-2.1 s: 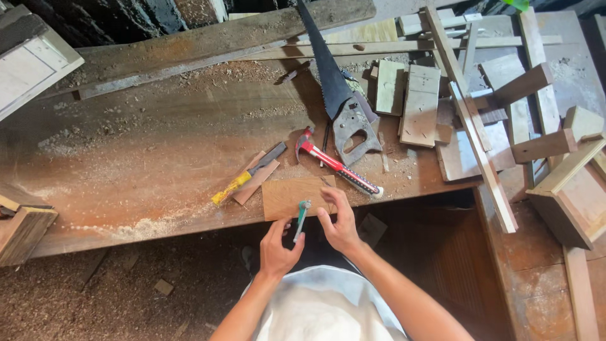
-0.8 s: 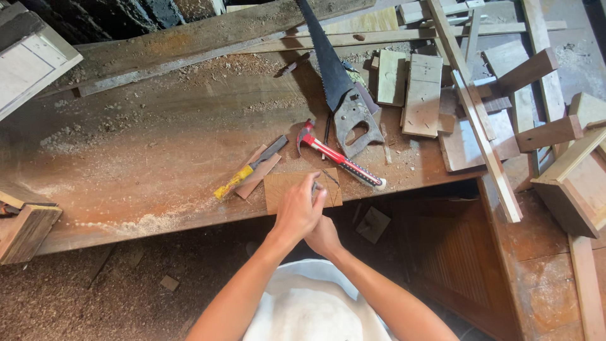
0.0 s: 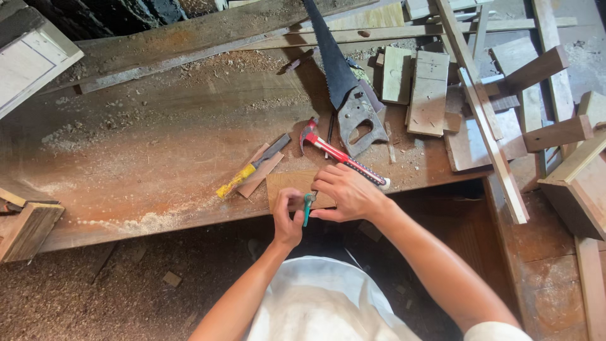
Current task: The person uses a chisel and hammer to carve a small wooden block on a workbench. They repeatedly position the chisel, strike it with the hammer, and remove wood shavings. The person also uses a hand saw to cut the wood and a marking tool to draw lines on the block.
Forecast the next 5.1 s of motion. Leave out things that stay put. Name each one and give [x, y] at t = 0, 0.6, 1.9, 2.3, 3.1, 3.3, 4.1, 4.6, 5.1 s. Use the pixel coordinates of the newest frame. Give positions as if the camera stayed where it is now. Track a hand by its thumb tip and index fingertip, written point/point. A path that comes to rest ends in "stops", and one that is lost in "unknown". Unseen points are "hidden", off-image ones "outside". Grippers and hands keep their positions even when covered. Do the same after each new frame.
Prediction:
left hand: [304, 207]/[298, 197] [320, 201]/[315, 189] [315, 202]/[308, 190] [319, 201]/[312, 185] [317, 213]/[304, 187] [315, 211]/[303, 188] [313, 210]/[302, 188] [311, 208]/[300, 189] [309, 207]/[300, 189]
right hand: [315, 216]/[318, 190] [313, 211]/[325, 190] [310, 211]/[324, 192] [313, 210]/[323, 192] [316, 219]/[327, 197] [315, 214]/[326, 196] [317, 210]/[334, 189] [315, 210]/[331, 190] [310, 209]/[333, 196]

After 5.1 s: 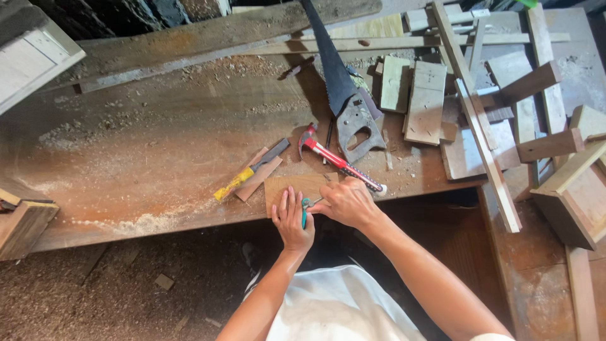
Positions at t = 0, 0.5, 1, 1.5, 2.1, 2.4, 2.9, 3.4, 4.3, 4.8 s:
left hand: [307, 211]/[299, 193] [308, 211]/[298, 192] [310, 213]/[300, 193] [296, 217]/[279, 187] [295, 215]/[284, 174] [296, 221]/[282, 174] [307, 230]/[303, 187] [323, 205]/[323, 200] [322, 199]/[317, 198] [324, 203]/[318, 193]
right hand: [309, 213]/[331, 200] [309, 212]/[332, 201] [334, 158]/[328, 170] [328, 219]/[334, 170] [330, 218]/[329, 172] [343, 188]/[349, 164] [320, 214]/[319, 189] [307, 212]/[318, 201] [304, 209]/[317, 195] [311, 206]/[322, 192]

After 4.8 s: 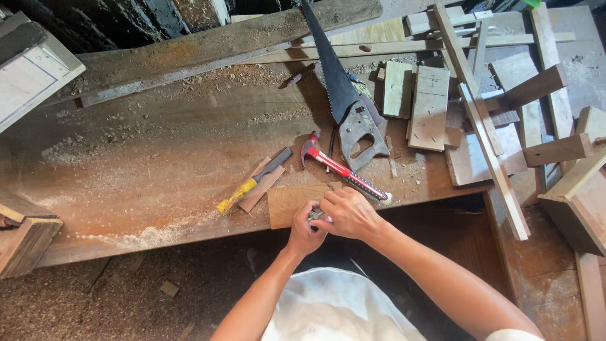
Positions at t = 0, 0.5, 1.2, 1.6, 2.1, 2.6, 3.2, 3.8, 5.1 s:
yellow-handled chisel: [254, 181] [254, 181] [254, 181] [254, 181] [254, 181] [254, 181] [254, 181] [271, 184] [318, 204]
left hand: [328, 219]/[322, 208] [327, 220]/[308, 200] [316, 213]/[305, 197] [316, 211]/[307, 197] [312, 218]/[310, 202] [322, 215]/[321, 209] [283, 222]/[283, 207] [264, 207]/[253, 202] [307, 239]/[293, 233]
right hand: [314, 224]/[325, 209] [310, 226]/[323, 211] [308, 222]/[328, 219] [307, 219]/[326, 218] [358, 185]/[350, 187] [342, 223]/[348, 201] [345, 199]/[347, 197] [339, 229]/[335, 180] [367, 212]/[375, 188]

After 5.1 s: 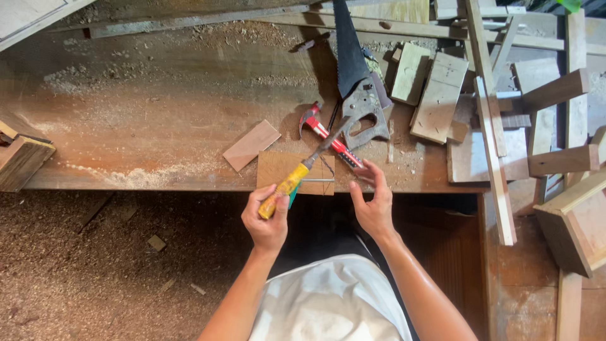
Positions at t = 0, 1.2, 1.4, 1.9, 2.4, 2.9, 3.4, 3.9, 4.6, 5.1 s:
yellow-handled chisel: [305, 166] [311, 219] [294, 222] [278, 215] [265, 202] [270, 205] [271, 219] [272, 219] [275, 208] [278, 198]
red claw hammer: [335, 144] [337, 143] [331, 142] [339, 154] [343, 180] [343, 183] [341, 185] [342, 184] [342, 193] [360, 196]
left hand: [286, 196]/[273, 188] [302, 231]/[303, 238] [292, 233]/[292, 239] [270, 228]/[269, 231] [251, 210]/[253, 214] [262, 215]/[260, 216] [256, 232]/[263, 220] [256, 237]/[259, 218] [274, 201]/[268, 216] [268, 201]/[266, 205]
right hand: [353, 183]/[365, 161] [353, 176]/[358, 154] [342, 166]/[349, 146] [341, 175]/[346, 168] [331, 197]/[335, 196] [326, 200]/[331, 199] [326, 200]/[330, 199] [326, 200]/[330, 199] [327, 204]/[330, 205] [349, 213]/[352, 212]

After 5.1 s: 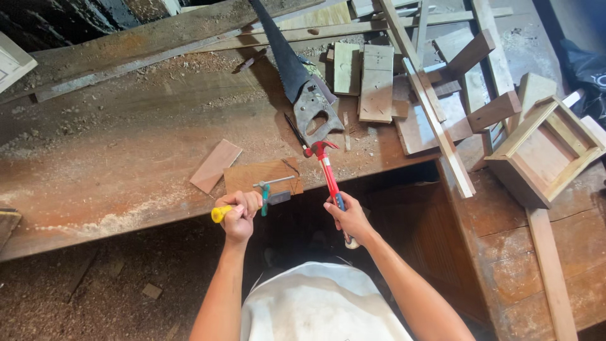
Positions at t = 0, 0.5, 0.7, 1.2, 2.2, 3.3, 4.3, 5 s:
yellow-handled chisel: [250, 206] [256, 200] [256, 196] [256, 196] [258, 191] [272, 221] [281, 218] [281, 215]
red claw hammer: [332, 188] [334, 191] [331, 194] [332, 199] [326, 198] [309, 194] [304, 298] [305, 292]
left hand: [241, 210]/[241, 215] [244, 204]/[245, 210] [246, 199]/[246, 204] [245, 198]/[245, 205] [253, 193]/[250, 199] [279, 233]/[274, 232] [299, 225]/[286, 230] [298, 210]/[288, 220]
right hand: [324, 205]/[328, 204] [327, 207]/[329, 207] [324, 209]/[325, 209] [323, 212]/[325, 213] [316, 215]/[319, 216] [311, 223]/[315, 212] [308, 325]/[321, 305] [315, 320]/[326, 300]

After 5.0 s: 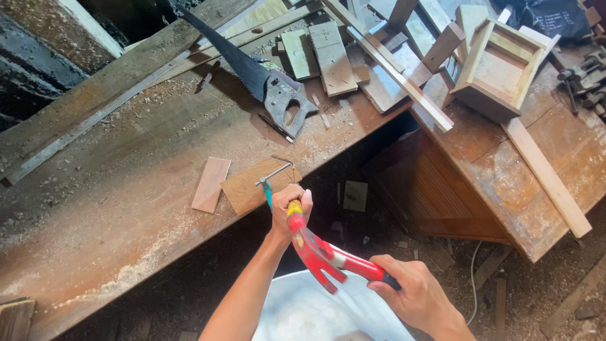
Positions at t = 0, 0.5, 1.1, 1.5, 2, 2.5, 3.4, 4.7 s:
yellow-handled chisel: [294, 202] [292, 205] [292, 208] [292, 202] [300, 216] [278, 225] [271, 102] [290, 91]
red claw hammer: [345, 261] [335, 253] [342, 243] [339, 256] [352, 229] [362, 199] [354, 138] [346, 67]
left hand: [309, 192]/[303, 204] [307, 192]/[300, 204] [311, 191]/[301, 205] [307, 191]/[301, 203] [315, 215]/[308, 225] [288, 228]/[282, 234] [224, 51]/[255, 75] [273, 52]/[287, 72]
right hand: [364, 283]/[367, 261] [358, 278]/[366, 263] [361, 269]/[367, 259] [357, 276]/[362, 264] [362, 255]/[365, 250] [367, 222]/[371, 231] [358, 149]/[356, 158] [351, 74]/[351, 85]

